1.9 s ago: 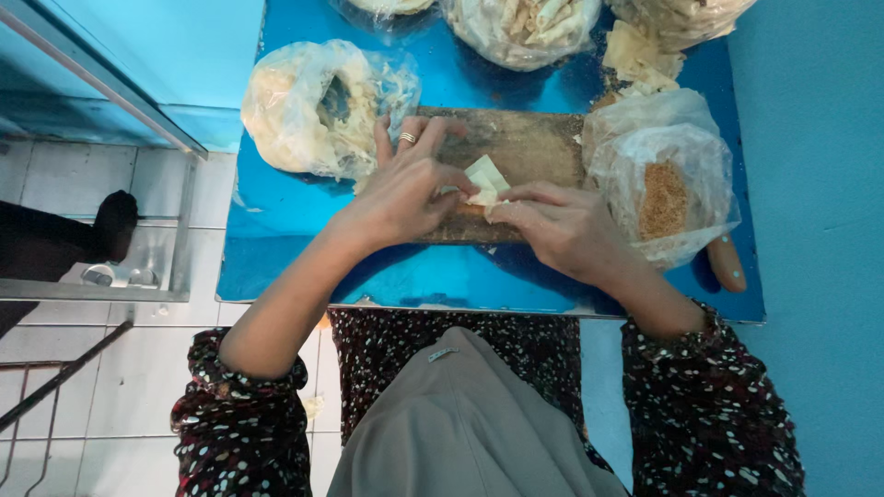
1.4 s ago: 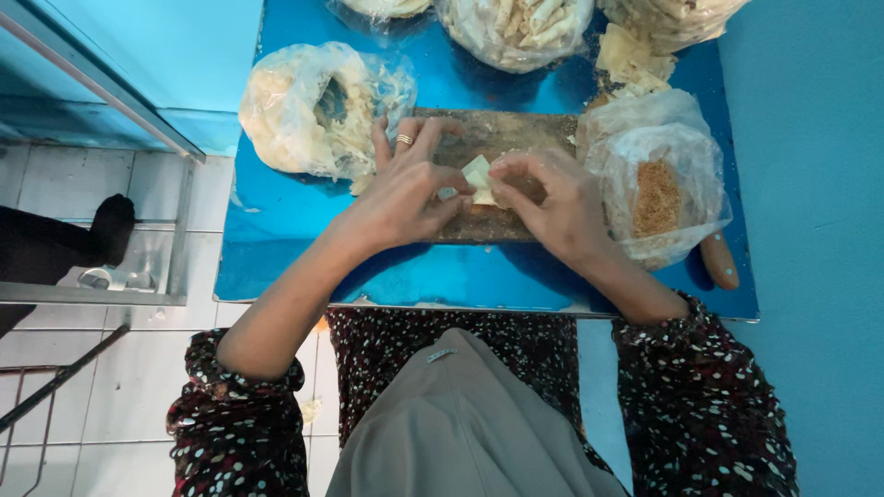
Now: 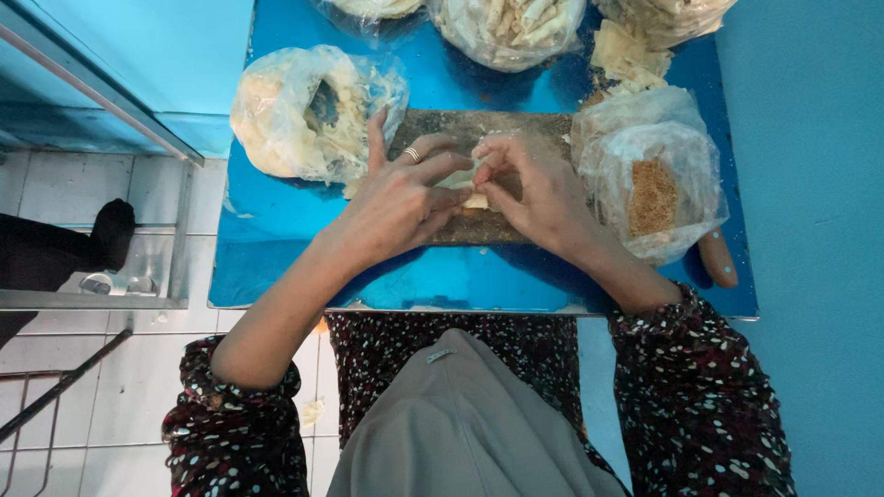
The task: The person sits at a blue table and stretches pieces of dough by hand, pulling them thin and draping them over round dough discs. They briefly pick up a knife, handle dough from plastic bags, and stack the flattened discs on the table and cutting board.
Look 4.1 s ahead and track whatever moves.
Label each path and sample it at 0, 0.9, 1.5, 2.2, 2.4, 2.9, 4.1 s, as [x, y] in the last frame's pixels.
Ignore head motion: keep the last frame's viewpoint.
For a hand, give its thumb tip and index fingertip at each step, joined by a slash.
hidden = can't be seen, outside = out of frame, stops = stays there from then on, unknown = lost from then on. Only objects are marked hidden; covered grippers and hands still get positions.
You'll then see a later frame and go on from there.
small pastry wrapper roll: [474, 197] [473, 187] [461, 210] [475, 210] [482, 214] [483, 203] [439, 215]
small pastry wrapper piece: hidden hidden hidden hidden [478, 170] [469, 162] [459, 150]
left hand: [449, 215]/[463, 200] [457, 214]/[454, 211] [459, 183]/[456, 165] [460, 169]/[463, 151] [452, 147]/[456, 136] [442, 143]/[465, 125] [414, 229]/[413, 214]
right hand: [486, 187]/[484, 151] [479, 216]/[484, 154] [480, 218]/[471, 166] [484, 215]/[467, 173] [491, 224]/[489, 146] [494, 213]/[493, 133] [454, 219]/[447, 146]

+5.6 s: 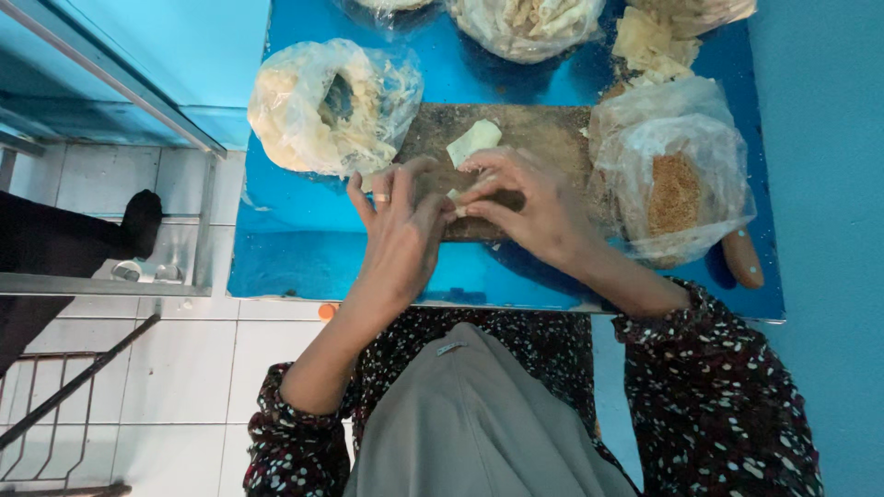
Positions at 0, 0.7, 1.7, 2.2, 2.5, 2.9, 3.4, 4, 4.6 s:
small pastry wrapper roll: [456, 203] [456, 201] [444, 184] outside hidden hidden hidden hidden hidden
small pastry wrapper piece: [474, 142] [474, 142] [474, 142] [474, 142] [474, 142] [471, 145] [470, 171] [456, 187] [455, 175]
left hand: [450, 216]/[447, 209] [447, 212]/[443, 197] [388, 201]/[364, 163] [395, 200]/[379, 165] [400, 201]/[387, 168] [424, 190]/[412, 169] [457, 179]/[448, 164] [440, 193]/[434, 157] [424, 186]/[424, 179]
right hand: [471, 211]/[471, 165] [464, 202]/[463, 168] [440, 192]/[416, 140] outside unknown

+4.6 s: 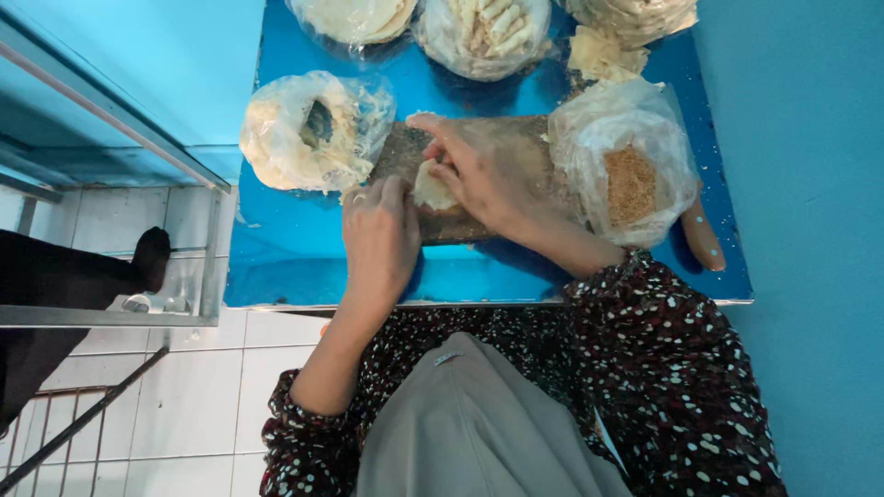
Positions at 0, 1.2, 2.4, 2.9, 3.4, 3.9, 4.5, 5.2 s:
small pastry wrapper piece: [434, 186] [429, 200] [429, 198] [428, 196] [419, 195] [414, 187] [408, 188] [416, 201]
left hand: [407, 200]/[406, 193] [405, 225]/[394, 221] [402, 219]/[397, 214] [418, 211]/[421, 196] [409, 222]/[412, 210] [418, 213]/[408, 201] [409, 214]/[405, 201] [417, 221]/[414, 212]
right hand: [431, 170]/[415, 118] [641, 223]/[654, 189] [451, 194]/[436, 151] [452, 202]/[443, 158] [440, 204]/[426, 169] [426, 200]/[416, 170] [426, 204]/[417, 177] [428, 208]/[427, 174]

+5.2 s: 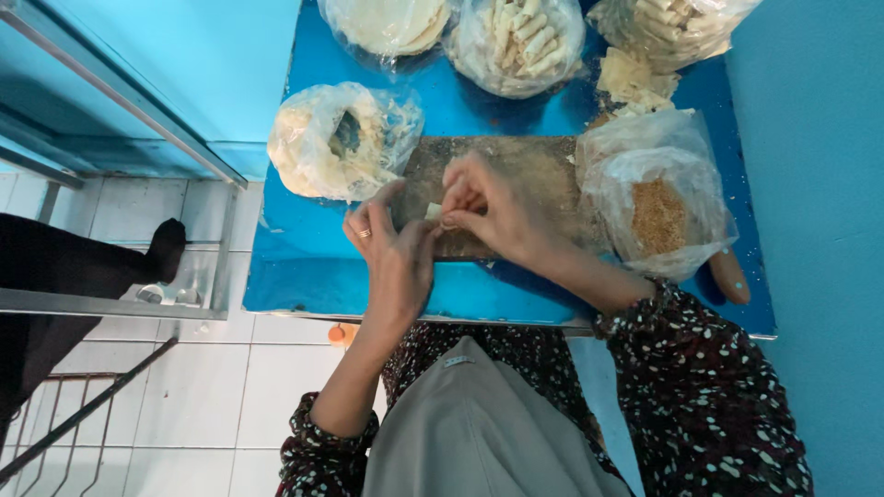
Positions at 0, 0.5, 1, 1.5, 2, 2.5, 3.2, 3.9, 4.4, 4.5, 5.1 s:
wooden-handled knife: [728, 275] [728, 275] [728, 275] [728, 275] [728, 275] [728, 275] [728, 275] [709, 204] [719, 252] [715, 246] [735, 242]
plastic bag of brown filling: [656, 195] [656, 195] [656, 195] [656, 195] [656, 195] [656, 195] [656, 195] [637, 206] [659, 197] [652, 201] [679, 166]
left hand: [434, 233]/[432, 223] [433, 231]/[432, 221] [424, 222]/[426, 208] [386, 281]/[362, 262] [403, 300]/[407, 293] [432, 281]/[433, 273] [406, 369]/[410, 364] [589, 156]/[613, 128] [627, 143]/[633, 106] [623, 166]/[628, 119] [572, 133]/[597, 58]
right hand: [446, 219]/[448, 186] [447, 220]/[445, 193] [443, 203]/[434, 189] [430, 166]/[436, 131] [483, 73]/[502, 30] [657, 125]/[688, 74] [680, 257]/[726, 213] [660, 266]/[702, 219] [693, 277]/[733, 234] [699, 281]/[742, 232] [693, 311]/[722, 291]

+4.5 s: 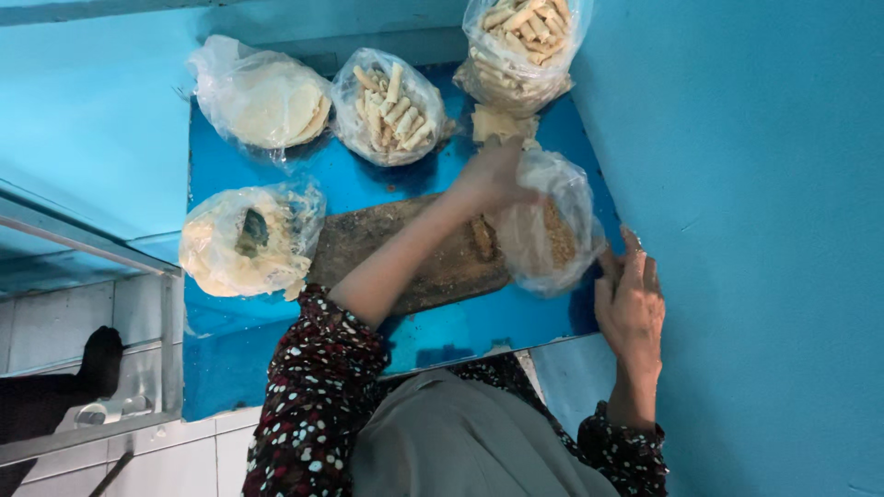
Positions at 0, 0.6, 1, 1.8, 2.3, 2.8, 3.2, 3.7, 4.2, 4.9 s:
wooden-handled knife: [606, 251] [613, 248] [449, 295] [423, 309] [635, 216] [602, 257] [599, 259] [604, 283] stops
stack of round dough wrappers: [279, 106] [279, 106] [279, 106] [279, 106] [279, 106] [279, 106] [283, 93] [267, 88] [249, 121] [278, 122]
clear plastic wrapper bag: [260, 97] [260, 97] [260, 97] [260, 97] [260, 97] [260, 97] [257, 88] [239, 73] [235, 111] [271, 126]
left hand: [526, 190]/[519, 149] [469, 178]/[472, 112] [237, 277]/[202, 223] [289, 316]/[270, 293] [266, 294]/[251, 270] [330, 143]/[321, 132] [317, 131]/[304, 117] [256, 77]/[261, 70] [210, 84]/[218, 80] [304, 77]/[305, 96]
right hand: [610, 278]/[630, 230] [606, 310]/[623, 288] [486, 328]/[478, 305] [495, 339]/[488, 303] [646, 265]/[664, 237] [609, 271]/[649, 234] [610, 271]/[652, 236] [629, 280]/[664, 240] [460, 245]/[441, 201] [320, 128]/[319, 43]

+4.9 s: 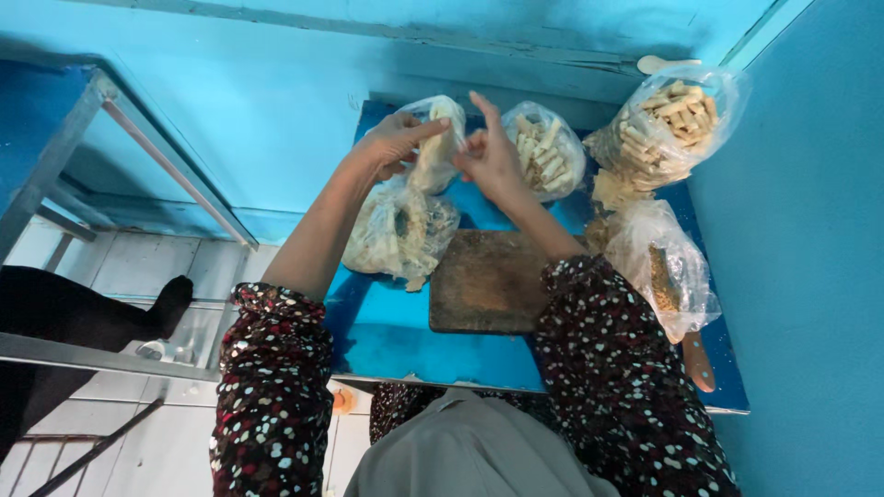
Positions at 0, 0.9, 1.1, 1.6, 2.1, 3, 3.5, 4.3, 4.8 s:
stack of round dough wrappers: [439, 141] [458, 150] [452, 143] [439, 125] [440, 132] [532, 57] [511, 274] [571, 373] [578, 362]
clear plastic wrapper bag: [427, 142] [408, 146] [407, 144] [416, 123] [394, 146] [435, 127] [460, 108] stops
left hand: [457, 110]/[443, 126] [464, 126]/[453, 139] [472, 138]/[458, 147] [426, 101]/[435, 112] [435, 106]/[445, 125] [399, 59]/[390, 69] [437, 87]/[376, 57] [348, 253]/[338, 218] [374, 230]/[359, 213]
right hand: [450, 154]/[474, 88] [474, 152]/[501, 95] [459, 148]/[488, 85] [469, 119]/[498, 56] [425, 156]/[456, 65] [568, 42]/[692, 4] [516, 263]/[531, 183] [596, 363]/[664, 311] [599, 349]/[663, 296]

